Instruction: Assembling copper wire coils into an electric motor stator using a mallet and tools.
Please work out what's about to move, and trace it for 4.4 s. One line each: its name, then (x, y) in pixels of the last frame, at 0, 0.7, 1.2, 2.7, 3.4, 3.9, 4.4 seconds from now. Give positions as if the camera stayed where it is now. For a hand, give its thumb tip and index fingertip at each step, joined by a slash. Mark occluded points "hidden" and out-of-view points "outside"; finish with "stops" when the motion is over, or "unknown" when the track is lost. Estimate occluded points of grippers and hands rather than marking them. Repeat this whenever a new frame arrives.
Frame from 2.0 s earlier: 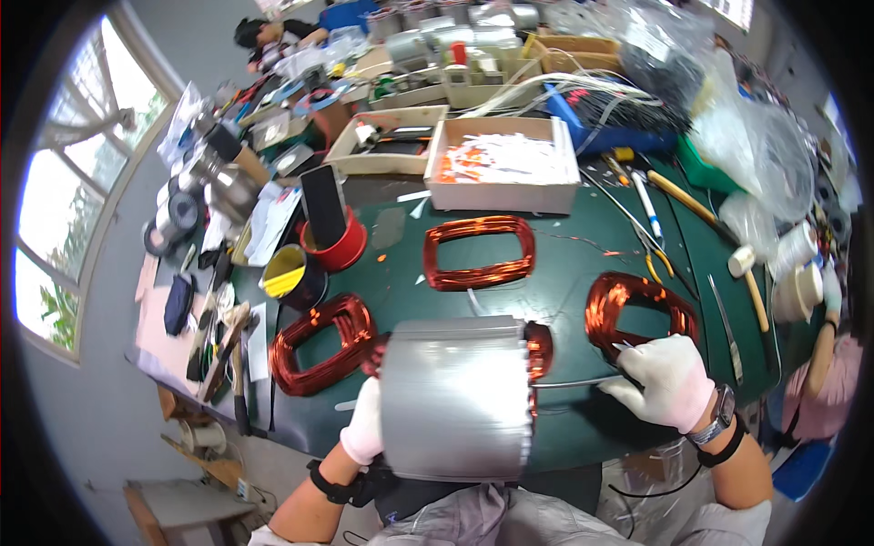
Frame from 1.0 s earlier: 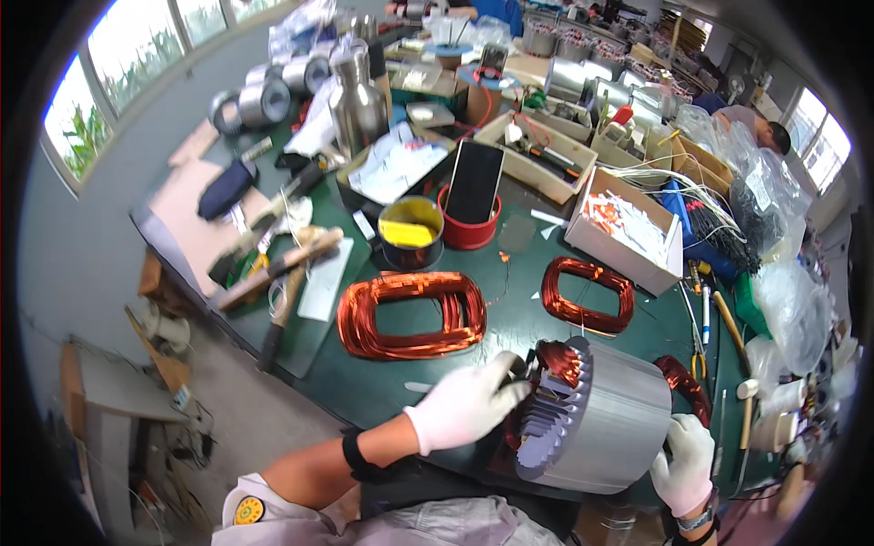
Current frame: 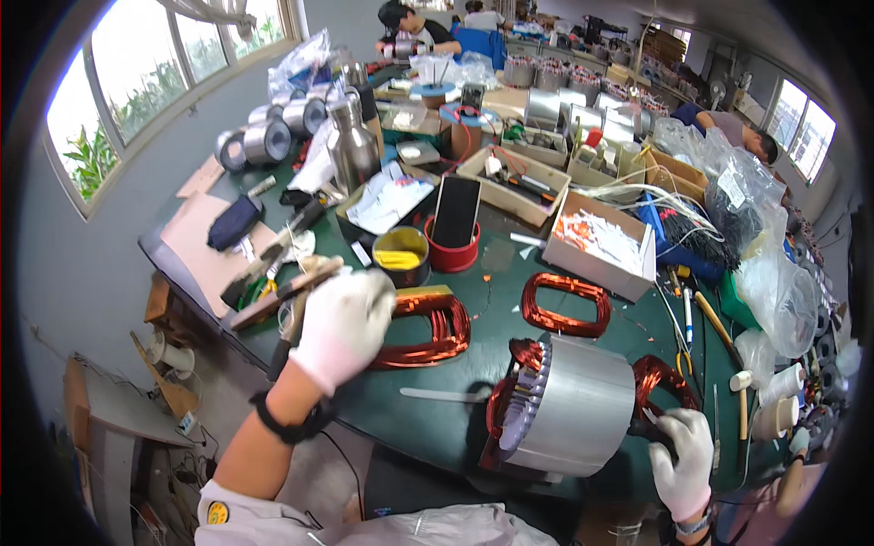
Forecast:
metal rod tool with black handle: (639, 429) hidden hidden (614, 420) (605, 411) (689, 390) (672, 259)
yellow slot wedge strip: (417, 291) (499, 407) (503, 383) hidden hidden hidden (524, 388)
flat grey strip tool: (441, 394) hidden hidden (455, 397) (443, 394) (452, 381) (487, 380)
left hand: (388, 298)/(383, 299) (470, 396)/(464, 399) (469, 379)/(476, 369) (472, 371)/(451, 370) (480, 371)/(468, 365) (439, 387)/(433, 383) (474, 386)/(479, 372)
right hand: (653, 453)/(665, 425) (641, 440)/(638, 433) (635, 442)/(636, 434) (633, 430)/(651, 431) (640, 431)/(651, 426) (694, 425)/(686, 422) (637, 342)/(632, 330)

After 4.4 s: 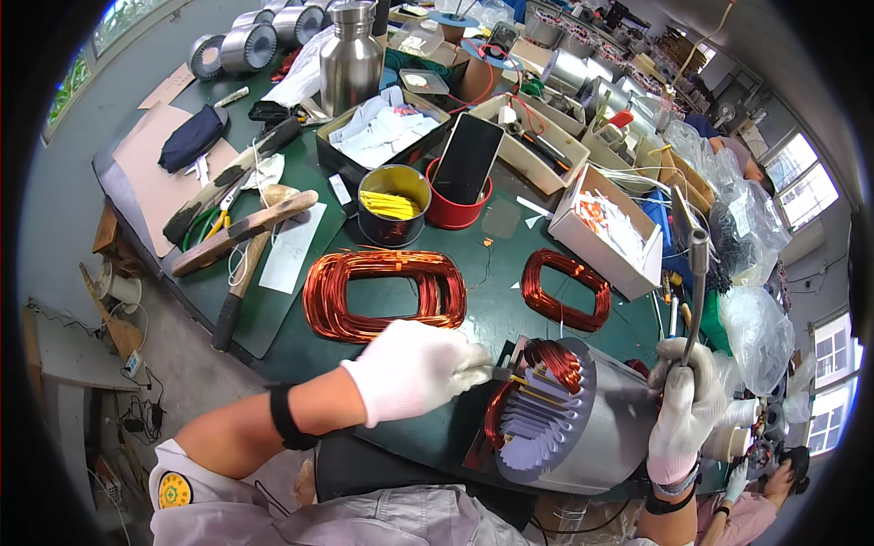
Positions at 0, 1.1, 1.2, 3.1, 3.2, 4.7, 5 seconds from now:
silver motor stator: (579, 416) (576, 415) (566, 411) (582, 412) (580, 413) (598, 410) (598, 410)
metal rod tool with black handle: (696, 280) (643, 383) (635, 379) (674, 372) stops
flat grey strip tool: (497, 373) hidden hidden hidden hidden (452, 347) (452, 347)
left hand: (479, 377)/(484, 358) (472, 382)/(482, 356) (468, 386)/(477, 361) (480, 375)/(490, 351) (478, 375)/(486, 351) (431, 415)/(428, 400) (318, 342)/(314, 317)
right hand: (673, 370)/(665, 352) (674, 417)/(681, 409) (666, 417)/(679, 407) (551, 457)/(553, 442) (542, 458)/(543, 445) (687, 454)/(691, 449) (678, 452)/(676, 447)

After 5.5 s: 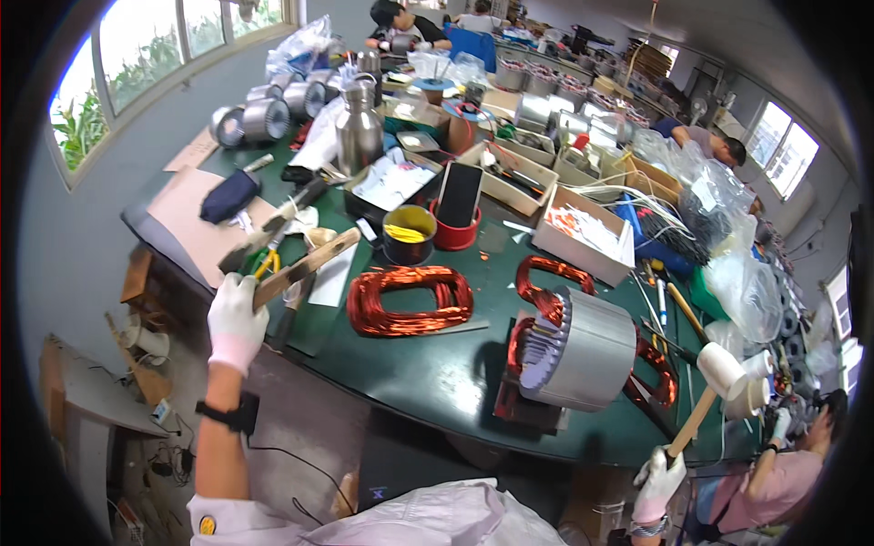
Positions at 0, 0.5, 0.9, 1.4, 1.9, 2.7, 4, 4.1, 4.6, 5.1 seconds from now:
white-headed mallet: (706, 396) (674, 458) (772, 395) (500, 398) (633, 422) (606, 412) (699, 395) (708, 389) stops
flat wooden stick: (298, 270) (457, 351) (447, 367) (435, 371) (573, 377) (570, 390) (453, 410) (375, 367) (408, 343) (410, 339)
black-handled knife: (650, 409) (650, 409) (650, 409) (650, 409) (650, 409) (650, 409) (650, 409) (650, 409) (693, 386) (691, 396)
left hand: (256, 303)/(253, 285) (419, 376)/(401, 352) (409, 391)/(381, 374) (402, 397)/(375, 379) (590, 480)/(596, 457) (604, 452)/(601, 447) (432, 384)/(430, 388) (338, 335)/(352, 347) (394, 371)/(395, 369) (394, 367)/(396, 367)
right hand: (658, 450)/(657, 454) (586, 473)/(602, 462) (632, 470)/(639, 464) (531, 463)/(549, 454) (580, 489)/(581, 467) (635, 467)/(642, 457) (694, 441)/(709, 431) (678, 434)/(694, 417) (696, 413)/(705, 399) (664, 361)/(665, 357)

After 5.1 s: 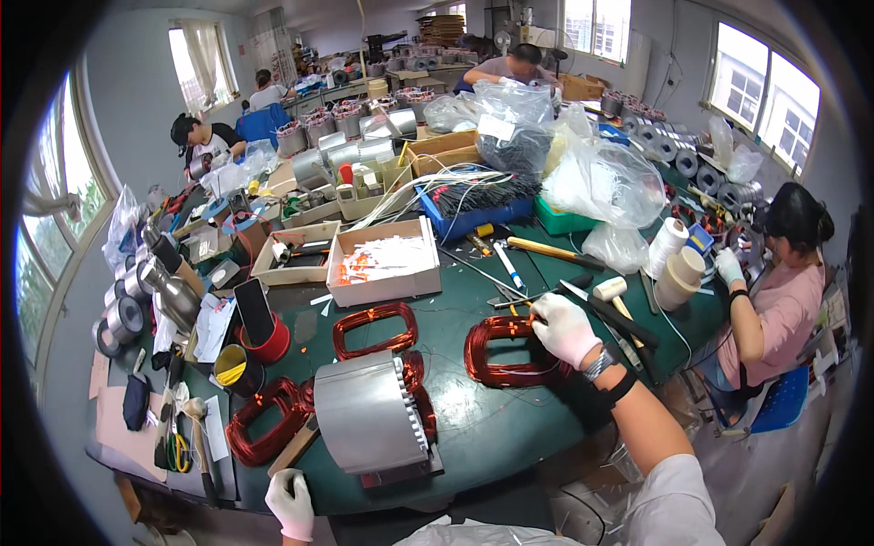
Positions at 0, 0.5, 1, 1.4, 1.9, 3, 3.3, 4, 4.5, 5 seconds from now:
copper wire coil: (519, 351) (546, 293) (545, 347) (562, 335) (533, 345) (503, 337) (502, 336) (494, 313) (489, 323) (493, 318)
left hand: (294, 477)/(296, 475) (261, 388)/(263, 355) (488, 260)/(490, 218) (507, 269)/(522, 227) (460, 270)/(453, 255) (454, 278)/(439, 268) (457, 281)/(439, 270) (451, 300)/(438, 278) (435, 330)/(425, 308) (428, 316)/(426, 307)
right hand: (537, 322)/(538, 317) (565, 278)/(564, 267) (569, 351)/(563, 316) (552, 331)/(550, 285) (547, 295)/(528, 316) (516, 290)/(517, 251) (525, 278)/(523, 255) (416, 344)/(407, 330) (424, 351)/(408, 346) (423, 352)/(412, 357)

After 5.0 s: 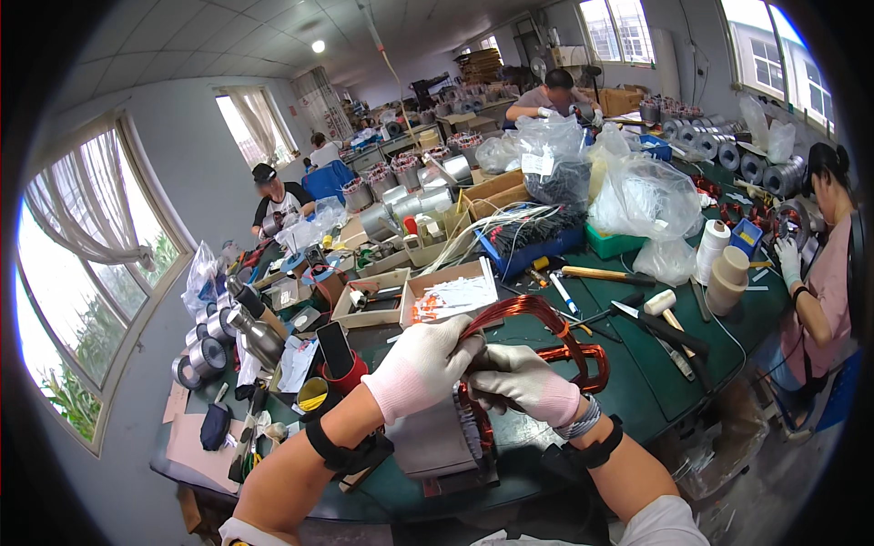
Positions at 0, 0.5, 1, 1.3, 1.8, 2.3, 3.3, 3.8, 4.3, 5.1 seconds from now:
copper wire coil: (526, 339) (526, 346) (551, 380) (541, 384) (532, 398) (513, 434) (509, 445) (507, 442) (500, 443) (468, 448)
left hand: (472, 342)/(472, 335) (478, 361)/(481, 353) (542, 350)/(531, 353) (521, 345)/(506, 355) (488, 380)/(485, 366) (386, 506)/(392, 470) (365, 469)/(373, 457) (376, 444)/(388, 447) (377, 451)/(390, 456) (388, 447)/(392, 442)
right hand: (471, 372)/(463, 377) (473, 384)/(465, 389) (484, 421)/(480, 413) (498, 436)/(504, 393) (498, 437)/(521, 376) (487, 461)/(513, 402) (481, 462)/(506, 410) (480, 461)/(504, 407) (482, 465)/(491, 409) (499, 477)/(479, 460)

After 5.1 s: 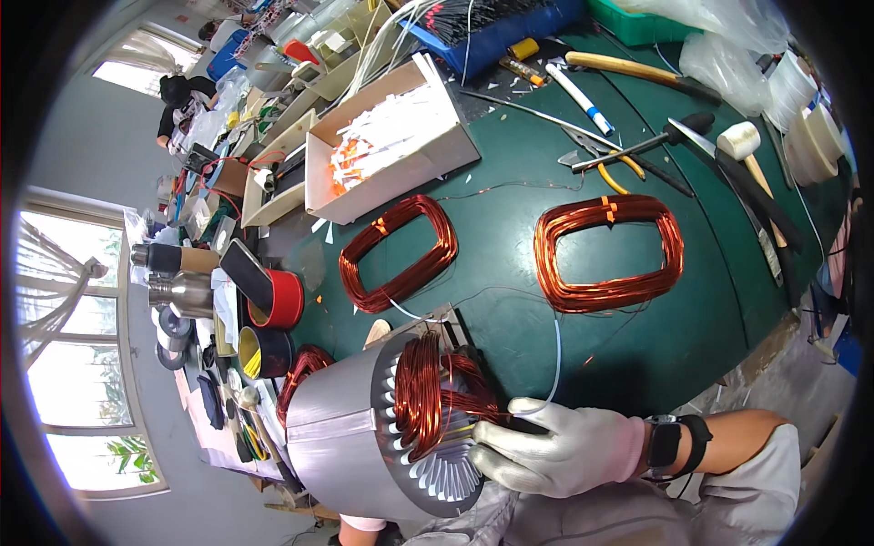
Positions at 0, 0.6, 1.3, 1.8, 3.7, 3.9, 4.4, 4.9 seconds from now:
copper wire coil: (464, 403) (489, 396) (485, 387) (472, 395) (482, 342) (486, 327) (477, 315) (484, 305)
left hand: (354, 418)/(360, 394) (349, 431)/(348, 406) (352, 413)/(343, 384) (364, 401)/(351, 373) (375, 404)/(366, 401) (381, 395)/(375, 394) (367, 368)/(368, 338) (373, 368)/(376, 345)
right hand: (517, 470)/(481, 452) (513, 441)/(508, 406) (492, 376)/(489, 353) (512, 442)/(522, 416) (517, 386)/(481, 361) (522, 382)/(479, 355) (492, 366)/(472, 338) (523, 307)/(505, 308)

